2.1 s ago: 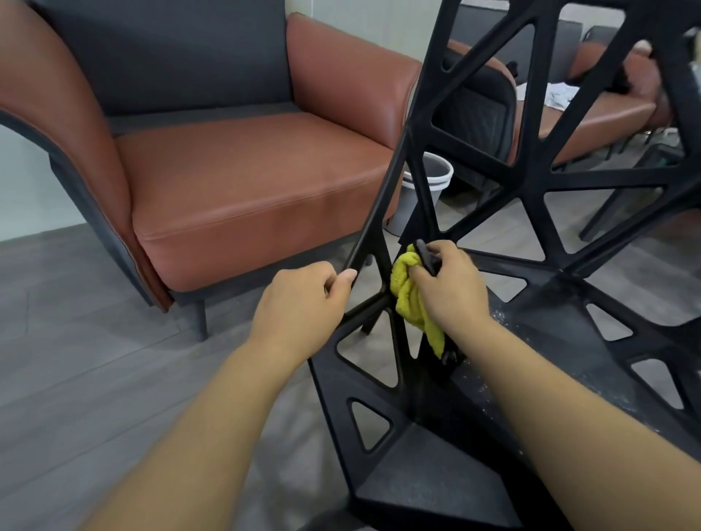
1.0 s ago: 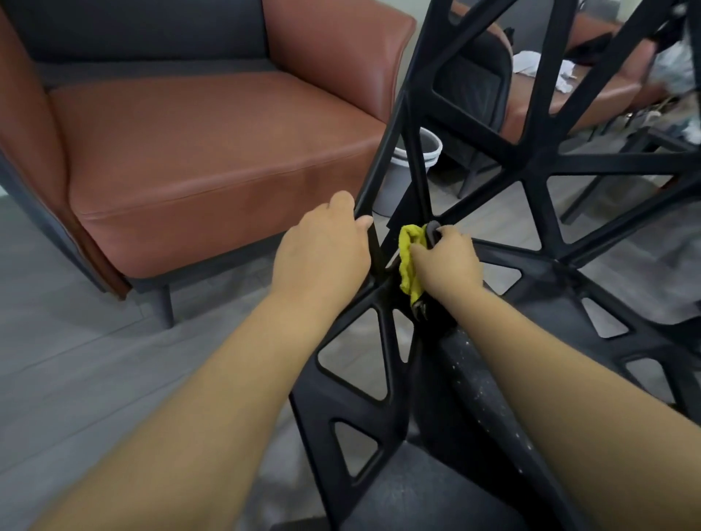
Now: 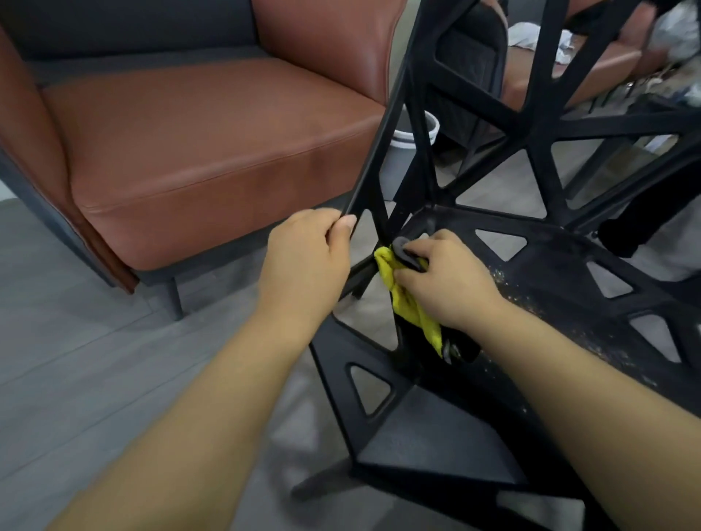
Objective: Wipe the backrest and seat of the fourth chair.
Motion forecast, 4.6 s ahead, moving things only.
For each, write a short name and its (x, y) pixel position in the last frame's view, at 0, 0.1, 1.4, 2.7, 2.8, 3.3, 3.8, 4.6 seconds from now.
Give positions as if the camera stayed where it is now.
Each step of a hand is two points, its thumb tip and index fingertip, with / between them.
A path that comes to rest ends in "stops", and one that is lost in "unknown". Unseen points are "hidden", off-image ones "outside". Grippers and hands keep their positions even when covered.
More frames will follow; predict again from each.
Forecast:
yellow and grey cloth: (410, 290) (411, 281) (358, 360) (426, 227) (429, 232) (516, 252) (430, 232) (495, 287)
left hand: (344, 209)/(330, 248) (352, 198)/(353, 216) (332, 264)/(325, 270) (413, 241)/(408, 233) (417, 236)/(407, 234) (411, 237)/(409, 229) (405, 237)/(398, 242) (401, 246)/(404, 257)
right hand: (395, 263)/(393, 247) (400, 249)/(405, 225) (346, 365)/(334, 334) (428, 214)/(425, 201) (440, 216)/(432, 206) (532, 219)/(542, 213) (436, 208)/(436, 194) (492, 270)/(486, 251)

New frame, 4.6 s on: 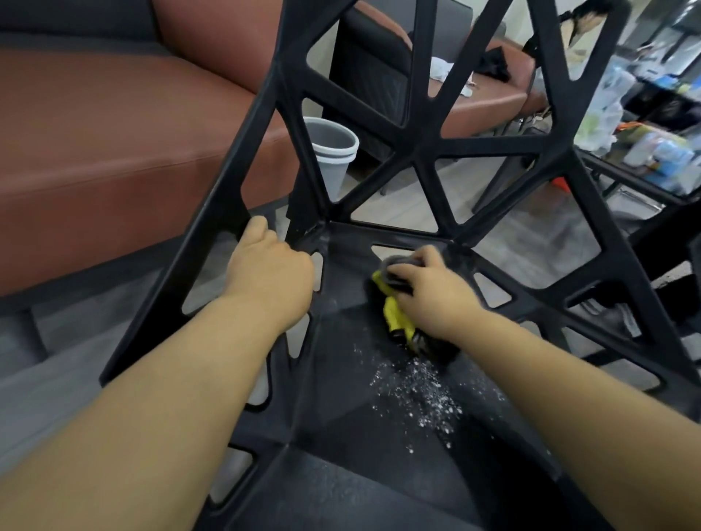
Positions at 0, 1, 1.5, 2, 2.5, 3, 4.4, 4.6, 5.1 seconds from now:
yellow and grey cloth: (399, 304) (388, 304) (476, 324) (397, 362) (346, 419) (337, 447) (493, 345) (507, 310) (529, 366)
left hand: (293, 266)/(294, 278) (287, 276)/(294, 279) (286, 309)/(282, 293) (269, 318)/(265, 306) (258, 349)/(280, 306) (281, 359)/(301, 346) (402, 350)/(387, 321) (402, 354)/(384, 331) (405, 352)/(388, 326)
right hand: (394, 287)/(389, 267) (391, 289)/(395, 268) (481, 314)/(499, 289) (397, 366)/(395, 320) (336, 426)/(348, 366) (322, 456)/(351, 396) (493, 342)/(486, 311) (519, 321)/(511, 287) (544, 357)/(526, 327)

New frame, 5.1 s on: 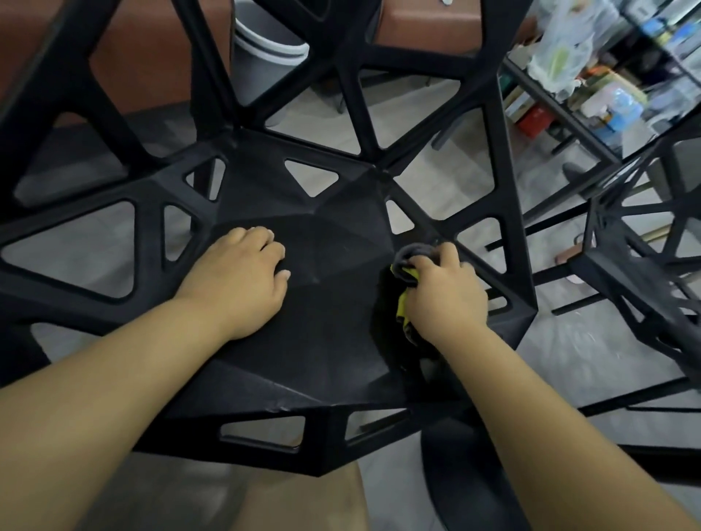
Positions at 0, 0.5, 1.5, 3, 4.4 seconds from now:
yellow and grey cloth: (410, 287) (388, 275) (418, 206) (436, 327) (439, 357)
left hand: (292, 265)/(285, 241) (284, 268)/(269, 262) (297, 248)/(287, 238) (315, 268)/(298, 252) (269, 313)/(282, 291)
right hand: (422, 280)/(416, 254) (382, 277)/(383, 250) (424, 202)/(417, 176) (433, 336)/(427, 303) (440, 350)/(462, 324)

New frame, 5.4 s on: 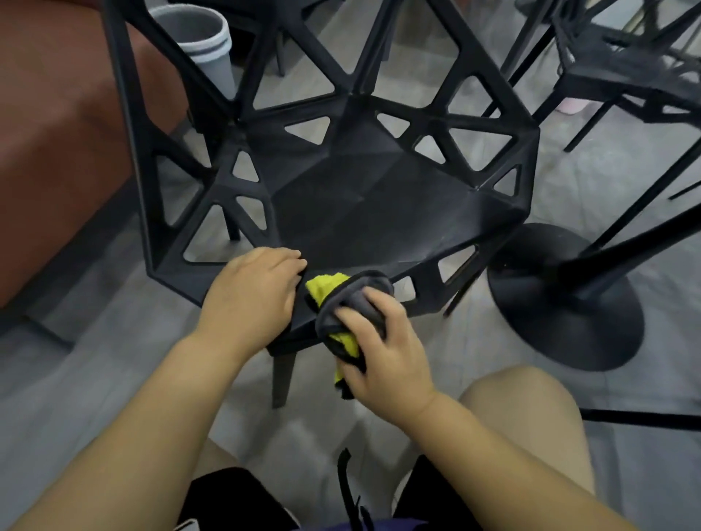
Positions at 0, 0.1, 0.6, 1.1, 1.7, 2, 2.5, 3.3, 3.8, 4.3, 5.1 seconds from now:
yellow and grey cloth: (346, 315) (360, 313) (299, 331) (414, 285) (465, 243) (408, 183) (381, 217) (449, 206) (434, 239) (418, 263) outside
left hand: (287, 283)/(294, 271) (281, 288)/(285, 277) (260, 294)/(275, 274) (347, 268)/(341, 252) (373, 246)/(355, 255) (358, 242)/(337, 236) (360, 241)/(337, 232) (386, 294)/(374, 244) (346, 321)/(359, 267) (355, 306)/(346, 303) (365, 171)/(344, 148)
right hand: (342, 347)/(341, 302) (354, 339)/(357, 295) (306, 358)/(291, 315) (409, 294)/(414, 255) (459, 253)/(462, 214) (403, 178)/(391, 146) (373, 206)/(351, 197) (441, 199)/(435, 173) (425, 234)/(419, 209) (407, 258)/(399, 223) outside

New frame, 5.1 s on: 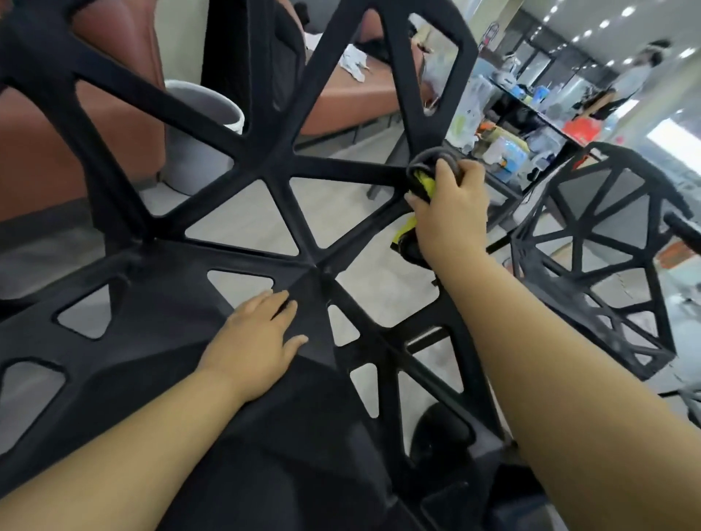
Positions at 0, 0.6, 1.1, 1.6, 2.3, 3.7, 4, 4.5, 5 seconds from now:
yellow and grey cloth: (423, 197) (329, 268) (405, 224) (434, 307) (370, 343) (437, 368) (474, 415) (391, 403) (435, 469)
left hand: (308, 330)/(296, 293) (263, 336)/(268, 331) (280, 334)/(277, 337) (302, 365)/(290, 348) (305, 335)/(298, 299) (337, 385)/(334, 352) (336, 383)/(328, 362) (324, 385)/(324, 347) (323, 392)/(325, 352)
right hand: (412, 193)/(440, 167) (318, 276)/(318, 266) (418, 228)/(416, 197) (441, 311)/(439, 280) (367, 357)/(371, 341) (438, 385)/(436, 360) (477, 409)/(478, 375) (391, 399)/(385, 372) (435, 485)/(428, 444)

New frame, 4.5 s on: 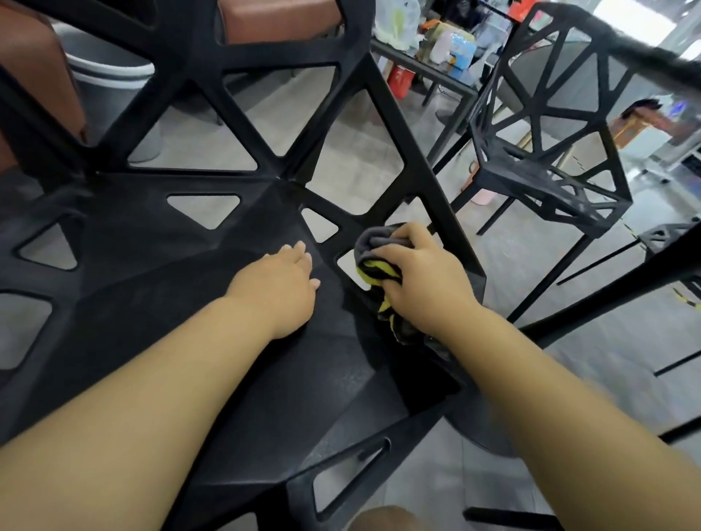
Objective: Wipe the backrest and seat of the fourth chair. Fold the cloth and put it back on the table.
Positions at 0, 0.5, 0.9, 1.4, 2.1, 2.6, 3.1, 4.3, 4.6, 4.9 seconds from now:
yellow and grey cloth: (380, 272) (427, 303) (450, 281) (478, 309) (372, 239) (364, 290) (487, 197) hidden hidden hidden
left hand: (314, 273)/(307, 245) (315, 277)/(309, 248) (362, 314)/(356, 287) (361, 313)/(357, 284) (315, 298)/(307, 271) (290, 287)/(280, 270) (350, 148)/(293, 169) unknown
right hand: (379, 268)/(369, 247) (430, 315)/(417, 285) (449, 278)/(449, 259) (481, 298)/(484, 269) (371, 236)/(370, 223) (368, 283)/(364, 267) (500, 155)/(464, 150) unknown

